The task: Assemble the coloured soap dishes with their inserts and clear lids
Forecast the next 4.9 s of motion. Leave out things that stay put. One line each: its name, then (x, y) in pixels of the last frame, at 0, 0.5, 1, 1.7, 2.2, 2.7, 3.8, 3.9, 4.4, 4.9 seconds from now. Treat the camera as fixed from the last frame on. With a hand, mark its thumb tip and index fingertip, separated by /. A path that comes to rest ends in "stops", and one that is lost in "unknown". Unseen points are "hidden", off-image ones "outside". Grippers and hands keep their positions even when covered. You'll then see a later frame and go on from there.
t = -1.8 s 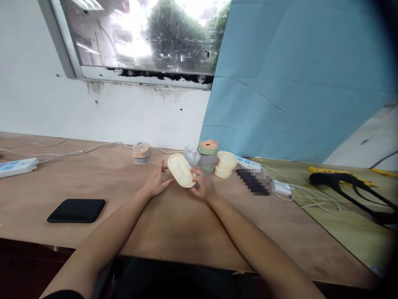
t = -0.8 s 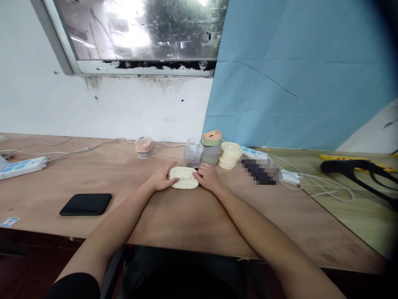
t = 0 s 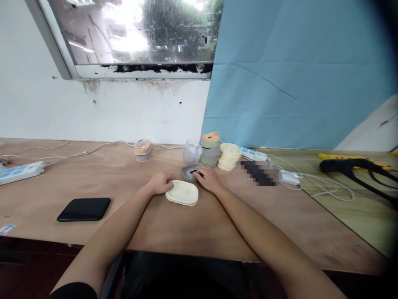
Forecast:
cream soap dish base: (182, 193) (181, 196) (181, 196) (179, 206) (178, 192) (178, 185) (181, 184) stops
grey soap dish insert: (190, 173) (188, 173) (182, 171) (180, 192) (178, 182) (179, 176) stops
left hand: (171, 185)/(177, 183) (175, 179)/(176, 170) (171, 171)/(170, 168) (173, 183)/(171, 187) (170, 173)/(170, 176) (173, 176)/(171, 169) (176, 187)/(173, 167) stops
right hand: (194, 173)/(195, 177) (190, 180)/(192, 182) (192, 181)/(194, 165) (189, 207)/(181, 179) (187, 191)/(184, 177) (188, 184)/(186, 176) (190, 180)/(184, 174) (189, 182)/(183, 174) (188, 181)/(185, 176) (189, 179)/(186, 173)

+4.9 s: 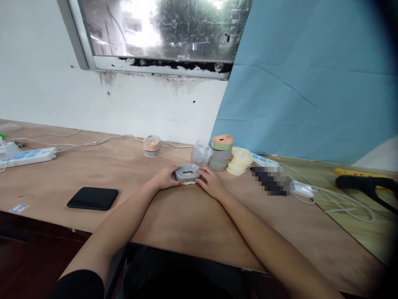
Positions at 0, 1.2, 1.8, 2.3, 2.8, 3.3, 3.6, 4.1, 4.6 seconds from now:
grey soap dish insert: (187, 173) (188, 176) (187, 176) (186, 178) (185, 176) (183, 174) (169, 162) (168, 161) (168, 156)
clear lid with sticker: hidden (201, 153) (201, 150) (187, 168) (185, 172) (183, 170) (169, 158) (168, 157) (169, 153)
left hand: (182, 185)/(181, 167) (184, 179)/(181, 167) (183, 179)/(180, 165) (179, 169)/(175, 155) (183, 185)/(177, 162) (179, 182)/(174, 162) (171, 168)/(160, 157) (167, 165)/(163, 158) (168, 163)/(167, 155)
right hand: (197, 179)/(195, 173) (203, 169)/(205, 160) (205, 163)/(208, 159) (196, 168)/(199, 173) (194, 168)/(197, 178) (192, 171)/(198, 180) (190, 175)/(194, 179) stops

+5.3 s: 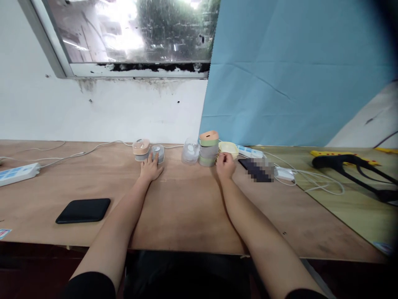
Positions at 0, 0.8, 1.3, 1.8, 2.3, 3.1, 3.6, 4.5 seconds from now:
cream soap dish base: (228, 149) (229, 148) (237, 143) (226, 138) (177, 166) (180, 183) stops
peach soap dish insert: (209, 135) (209, 135) (209, 135) (209, 135) (209, 135) (209, 135) (205, 137) (181, 169)
left hand: (164, 167)/(157, 153) (170, 175)/(169, 170) (171, 178)/(169, 172) (171, 173)/(170, 168) (165, 165)/(170, 162) (170, 175)/(173, 172) (168, 179)/(173, 172) (169, 168)/(168, 157)
right hand: (221, 155)/(220, 155) (227, 155)/(229, 153) (232, 155)/(234, 154) (216, 156)/(221, 151) (190, 169)/(184, 163) (199, 161)/(196, 159) (209, 138)/(212, 129) (198, 176)/(195, 176)

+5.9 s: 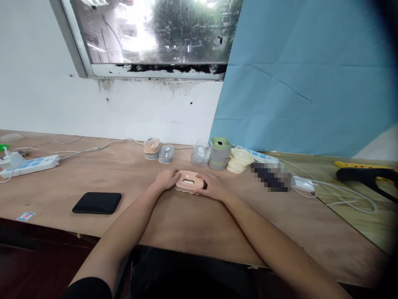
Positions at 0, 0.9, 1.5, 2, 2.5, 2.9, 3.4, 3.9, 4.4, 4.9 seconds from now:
peach soap dish insert: (189, 181) (190, 183) (189, 183) (189, 183) (189, 183) (189, 182) (189, 183) (195, 179) (178, 160) (166, 149)
clear lid with sticker: hidden (200, 150) (189, 166) (190, 165) (190, 173) (189, 177) (189, 178) (195, 175) (178, 156) (166, 146)
left hand: (181, 174)/(180, 174) (182, 173)/(181, 175) (184, 171)/(174, 152) (185, 172)/(175, 153) (184, 173)/(178, 167) (183, 174)/(174, 179) (183, 174)/(175, 178) (189, 192)/(187, 168) (176, 172)/(169, 153) (172, 156)/(158, 147)
right hand: (195, 191)/(196, 176) (201, 156)/(199, 156) (207, 180)/(203, 176) (207, 177)/(206, 171) (205, 171)/(206, 183) (200, 173)/(202, 185) (201, 175)/(202, 185) (208, 168)/(209, 178) (207, 170)/(207, 178) (206, 172)/(208, 179)

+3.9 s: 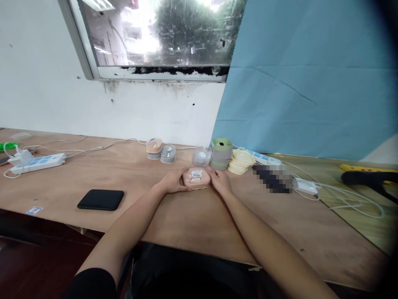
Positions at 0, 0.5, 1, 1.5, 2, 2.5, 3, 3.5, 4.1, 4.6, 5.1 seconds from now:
peach soap dish insert: (196, 179) (179, 160) (168, 149) stops
clear lid with sticker: (196, 174) (179, 156) (168, 146) stops
cream soap dish base: (243, 156) (243, 156) (243, 156) (243, 156) (243, 156) (243, 156) (253, 151) (203, 174) (193, 182) (198, 178) (199, 178)
left hand: (190, 191)/(188, 168) (178, 171)/(171, 153) (173, 156)/(160, 147) (171, 153)/(157, 146) (174, 159)/(168, 150) (174, 160)/(167, 151) (174, 160)/(168, 152) (189, 168)/(182, 150) (184, 168)/(183, 165) (198, 189)/(194, 172) (197, 188)/(194, 172)
right hand: (209, 168)/(210, 178) (208, 170)/(208, 179) (206, 172)/(208, 179) (208, 171)/(210, 178) (250, 167)/(253, 162) (246, 166)/(247, 161) (248, 164)/(253, 163) (216, 172)/(216, 168) (205, 179)/(208, 186) (220, 159)/(221, 157) (222, 147)/(221, 146)

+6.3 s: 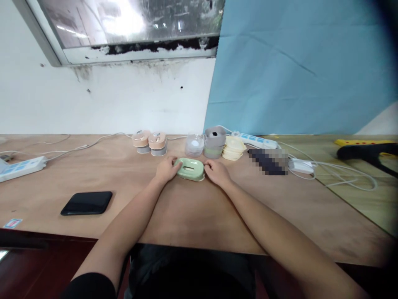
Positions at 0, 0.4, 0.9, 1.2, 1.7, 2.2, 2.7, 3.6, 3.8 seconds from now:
clear lid with sticker: hidden hidden hidden hidden (194, 141) (193, 141) (191, 143) (186, 159) (185, 161)
left hand: (180, 159)/(178, 159) (182, 163)/(181, 155) (185, 164)/(182, 157) (184, 164)/(183, 160) (178, 167)/(183, 160) (178, 168)/(182, 162) (176, 161)/(174, 153) (186, 174)/(179, 152) (185, 175)/(179, 154)
right hand: (206, 162)/(202, 163) (200, 162)/(200, 162) (201, 163)/(201, 167) (201, 163)/(200, 164) (194, 146)/(191, 141) (195, 146)/(196, 144) (198, 151)/(202, 152) (199, 157)/(199, 156) unknown

